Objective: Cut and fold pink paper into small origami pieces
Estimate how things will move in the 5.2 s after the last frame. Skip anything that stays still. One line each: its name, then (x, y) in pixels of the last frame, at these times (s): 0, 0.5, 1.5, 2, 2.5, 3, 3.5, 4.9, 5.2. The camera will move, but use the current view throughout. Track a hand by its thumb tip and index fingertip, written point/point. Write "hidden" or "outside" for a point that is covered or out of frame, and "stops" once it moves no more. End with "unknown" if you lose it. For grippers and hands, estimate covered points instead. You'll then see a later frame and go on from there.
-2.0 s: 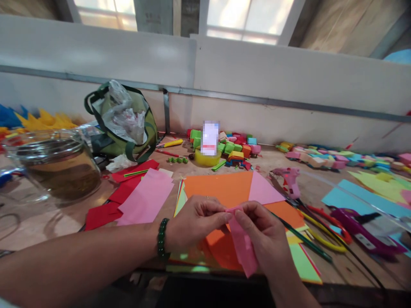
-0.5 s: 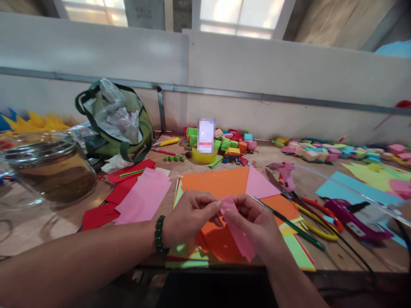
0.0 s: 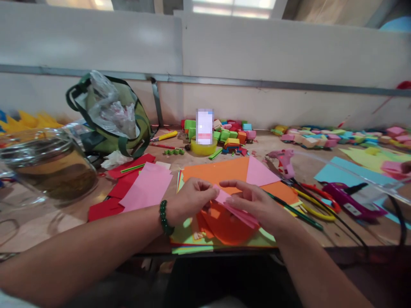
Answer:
folded pink paper: (235, 209) (233, 204) (225, 204) (222, 202) (226, 205) (227, 206) (225, 201) (234, 207) (233, 207)
left hand: (222, 191)/(213, 204) (223, 189)/(215, 205) (210, 197)/(198, 203) (212, 203)/(217, 210) (206, 213)/(207, 215) (207, 219)/(206, 219) (215, 223)/(213, 218) (213, 223)/(228, 216) (214, 223)/(230, 216)
right hand: (226, 198)/(220, 186) (229, 203)/(221, 189) (233, 202)/(232, 190) (237, 210)/(223, 214) (247, 213)/(235, 219) (253, 222)/(244, 223) (233, 208)/(225, 207) (257, 226)/(242, 221) (264, 221)/(241, 214)

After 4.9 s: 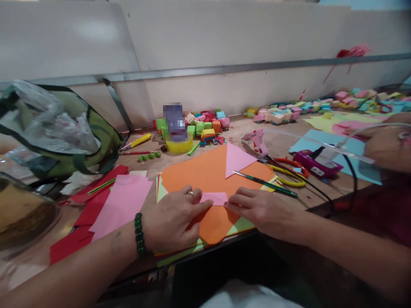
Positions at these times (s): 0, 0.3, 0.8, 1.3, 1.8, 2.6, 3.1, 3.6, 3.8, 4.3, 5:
folded pink paper: (215, 198) (214, 198) (211, 193) (205, 194) (206, 195) (203, 214) (204, 217) (203, 217) (202, 217) (208, 205) (206, 198)
left hand: (196, 221)/(210, 209) (197, 220)/(213, 208) (202, 200)/(200, 199) (200, 200)/(201, 193) (198, 195)/(197, 201) (210, 202)/(198, 211) (215, 201)/(201, 215) (211, 200)/(197, 216) (210, 201)/(202, 215) (202, 206)/(212, 189) (231, 256)/(223, 208)
right hand: (239, 210)/(226, 209) (245, 203)/(224, 203) (225, 196)/(222, 190) (215, 185)/(212, 176) (218, 190)/(214, 176) (211, 190)/(209, 170) (208, 190)/(209, 170) (205, 190)/(209, 171) (205, 190)/(209, 171) (216, 185)/(212, 172) (219, 187)/(215, 172)

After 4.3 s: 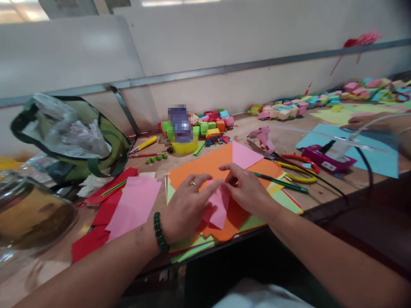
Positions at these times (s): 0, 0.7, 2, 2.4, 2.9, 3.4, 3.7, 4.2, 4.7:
folded pink paper: (217, 204) (215, 197) (215, 196) (215, 200) (217, 199) (215, 197) (220, 176) (219, 197) (216, 201)
left hand: (212, 205)/(221, 188) (244, 254)/(232, 207) (245, 271)/(232, 207) outside/(228, 218) outside/(221, 224) unknown
right hand: (224, 184)/(219, 171) (227, 186)/(222, 172) (231, 193)/(219, 170) (229, 198)/(219, 170) (232, 187)/(219, 173) (230, 194)/(234, 188) (225, 191)/(233, 184) (234, 196)/(231, 201) (232, 198)/(227, 203)

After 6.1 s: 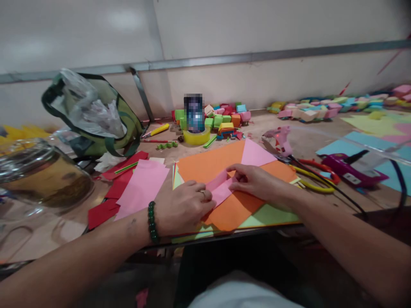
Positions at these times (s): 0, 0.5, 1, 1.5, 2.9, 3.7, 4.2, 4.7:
folded pink paper: (218, 188) (217, 189) (218, 189) (218, 188) (219, 192) (207, 159) (213, 160) (204, 153)
left hand: (208, 210)/(214, 207) (201, 213)/(216, 215) (212, 221)/(216, 217) (233, 246)/(224, 211) (217, 181)/(212, 184) (210, 157)/(209, 151) (215, 159)/(216, 155) (207, 151)/(206, 148)
right hand: (229, 184)/(225, 174) (229, 185)/(223, 168) (227, 184)/(223, 164) (226, 193)/(225, 159) (237, 179)/(228, 160) (216, 154)/(212, 137) (217, 154)/(218, 133) (225, 154)/(214, 132)

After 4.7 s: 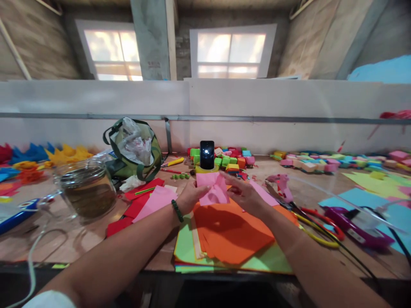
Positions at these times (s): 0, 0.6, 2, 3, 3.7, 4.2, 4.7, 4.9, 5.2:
folded pink paper: (213, 188) (222, 182) (218, 183) stops
left hand: (216, 187)/(215, 184) (211, 182)/(210, 172) (216, 183)/(214, 184) (216, 185)/(214, 186) (217, 187)/(214, 187) (216, 188)/(214, 186) (213, 188)/(211, 185) (211, 187)/(212, 191) (204, 179)/(209, 188)
right hand: (230, 192)/(222, 172) (227, 189)/(223, 187) (223, 186)/(227, 175) (224, 185)/(224, 182) (224, 188)/(225, 184) (224, 189)/(225, 187) (228, 189)/(223, 184) (228, 188)/(225, 186) (228, 193)/(223, 189)

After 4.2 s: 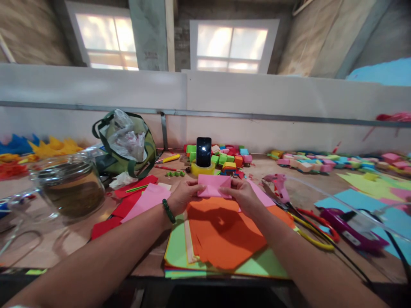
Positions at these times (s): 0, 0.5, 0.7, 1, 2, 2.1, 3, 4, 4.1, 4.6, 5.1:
left hand: (211, 187)/(210, 185) (209, 187)/(206, 184) (207, 186)/(208, 190) (200, 177)/(205, 187) (205, 182)/(204, 186) (207, 183)/(206, 187) (209, 184)/(205, 186) (209, 185)/(204, 185) (209, 186)/(203, 186) (202, 182)/(201, 183) (207, 186)/(204, 184)
right hand: (220, 189)/(221, 187) (224, 188)/(220, 183) (224, 188)/(221, 185) (224, 192)/(219, 189) (222, 188)/(219, 176) (220, 188)/(219, 176) (220, 187)/(221, 184) (219, 189)/(220, 183) (221, 189)/(221, 185) (228, 195)/(220, 192) (226, 194)/(219, 192)

